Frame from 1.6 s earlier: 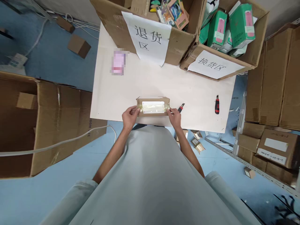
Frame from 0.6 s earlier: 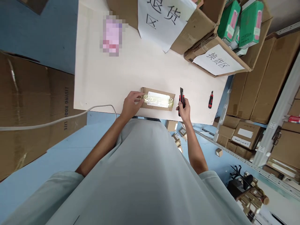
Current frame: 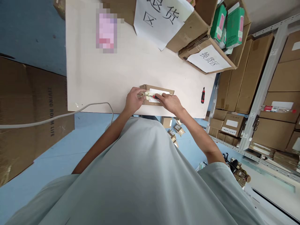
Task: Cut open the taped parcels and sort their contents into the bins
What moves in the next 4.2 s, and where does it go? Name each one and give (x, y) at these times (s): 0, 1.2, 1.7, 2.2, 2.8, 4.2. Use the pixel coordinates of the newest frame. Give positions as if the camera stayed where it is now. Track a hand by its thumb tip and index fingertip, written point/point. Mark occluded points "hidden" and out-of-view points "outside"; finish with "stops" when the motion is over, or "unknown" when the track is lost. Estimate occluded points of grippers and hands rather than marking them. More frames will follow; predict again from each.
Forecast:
small taped cardboard parcel: (156, 96) (158, 97) (158, 97) (155, 97) (159, 94) (162, 97)
red and black utility knife: (157, 97) (178, 100) (180, 102) (180, 102) (183, 97) (160, 106)
left hand: (145, 97)/(146, 91) (145, 95)/(146, 91) (148, 93)/(146, 92) (147, 92)/(143, 91) (142, 95)/(139, 92) (156, 93)/(155, 90)
right hand: (157, 99)/(156, 95) (181, 102)/(176, 101) (183, 104)/(176, 103) (175, 103)/(170, 101) (179, 98)/(173, 98) (159, 108)/(159, 101)

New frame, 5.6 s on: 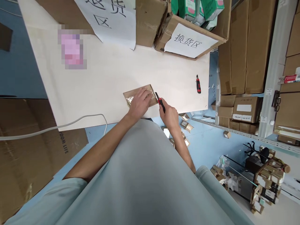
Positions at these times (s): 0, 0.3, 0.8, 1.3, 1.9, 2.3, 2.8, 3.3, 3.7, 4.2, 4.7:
small taped cardboard parcel: (140, 98) (140, 98) (140, 98) (130, 102) (131, 100) (141, 97) (140, 99) (140, 99) (138, 100) (141, 99) (142, 99)
red and black utility knife: (161, 103) (157, 101) (157, 103) (160, 98) (153, 100) (155, 95) (137, 100) (158, 97) (172, 95) (158, 95) (162, 95)
left hand: (152, 98)/(156, 97) (152, 99)/(156, 97) (150, 98)/(154, 96) (134, 107)/(136, 101) (118, 106)/(110, 99) (128, 102)/(126, 96) (128, 103)/(126, 98) (128, 103)/(126, 98) (124, 103)/(122, 98) (128, 102)/(126, 98) (127, 103)/(126, 98)
right hand: (161, 106)/(160, 98) (159, 104)/(158, 97) (162, 110)/(160, 104) (159, 100)/(158, 100) (150, 97)/(152, 99) (154, 97)/(153, 95) (137, 101)/(138, 100) unknown

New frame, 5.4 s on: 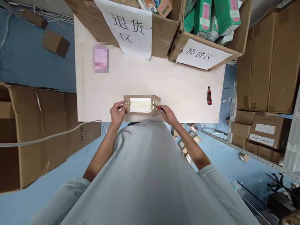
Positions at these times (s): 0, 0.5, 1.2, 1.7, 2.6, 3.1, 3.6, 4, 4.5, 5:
small taped cardboard parcel: (142, 105) (135, 104) (140, 104) (139, 103) (142, 103) (141, 103) (140, 102) (141, 104) (141, 103) (131, 105)
red and black utility knife: (160, 108) (133, 104) (99, 108) (66, 108) (106, 113) (126, 115) (140, 106) (144, 104) (153, 104) (169, 97)
left hand: (126, 105)/(126, 101) (120, 107)/(122, 101) (131, 97)/(133, 94) (133, 99)/(134, 96) (135, 99)/(135, 96) (138, 100)/(141, 95) (152, 105)/(156, 101) (152, 106)/(156, 103) (151, 107)/(154, 104) (129, 115)/(130, 107)
right hand: (160, 110)/(157, 108) (154, 106)/(153, 103) (146, 112)/(149, 105) (132, 116)/(136, 107) unknown

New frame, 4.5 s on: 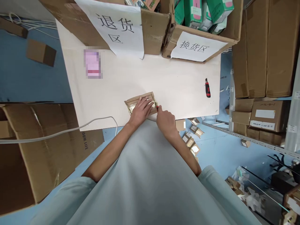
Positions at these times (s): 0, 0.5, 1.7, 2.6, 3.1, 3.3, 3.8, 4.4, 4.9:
small taped cardboard parcel: (141, 105) (132, 108) (142, 105) (140, 107) (142, 103) stops
red and black utility knife: (158, 108) (171, 96) hidden (170, 102) stops
left hand: (151, 108)/(154, 104) (131, 118)/(131, 110) (142, 113)/(145, 106) (140, 114)/(144, 116) (145, 115)/(144, 113) (143, 109)/(144, 107) (123, 105)/(128, 101) (159, 101)/(154, 97) (157, 103)/(156, 100)
right hand: (162, 116)/(161, 108) (171, 103)/(173, 96) (154, 102)/(152, 99) (156, 94)/(155, 95) (156, 90)/(155, 88) (148, 103)/(148, 103) (161, 109)/(156, 105) (159, 109)/(156, 96) (159, 108)/(157, 95)

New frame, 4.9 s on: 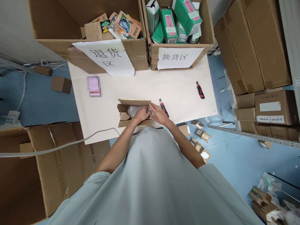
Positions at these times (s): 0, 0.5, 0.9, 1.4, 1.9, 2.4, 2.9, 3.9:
small taped cardboard parcel: (135, 113) (135, 113) (135, 114) (135, 114) (135, 114) (135, 114) (135, 114) (128, 92)
orange packet in translucent wrap: (138, 112) (136, 112) (137, 113) (114, 105) (154, 111) (179, 112) (176, 108) (175, 109)
left hand: (150, 111)/(150, 108) (139, 109)/(140, 109) (138, 110)/(137, 110) (100, 97)/(113, 89) (147, 106)/(149, 99) (173, 114)/(172, 109) unknown
right hand: (152, 116)/(148, 104) (151, 115)/(148, 104) (151, 115)/(148, 105) (143, 105)/(139, 91) (163, 109)/(166, 103) (179, 108)/(178, 102) (177, 106)/(175, 100) unknown

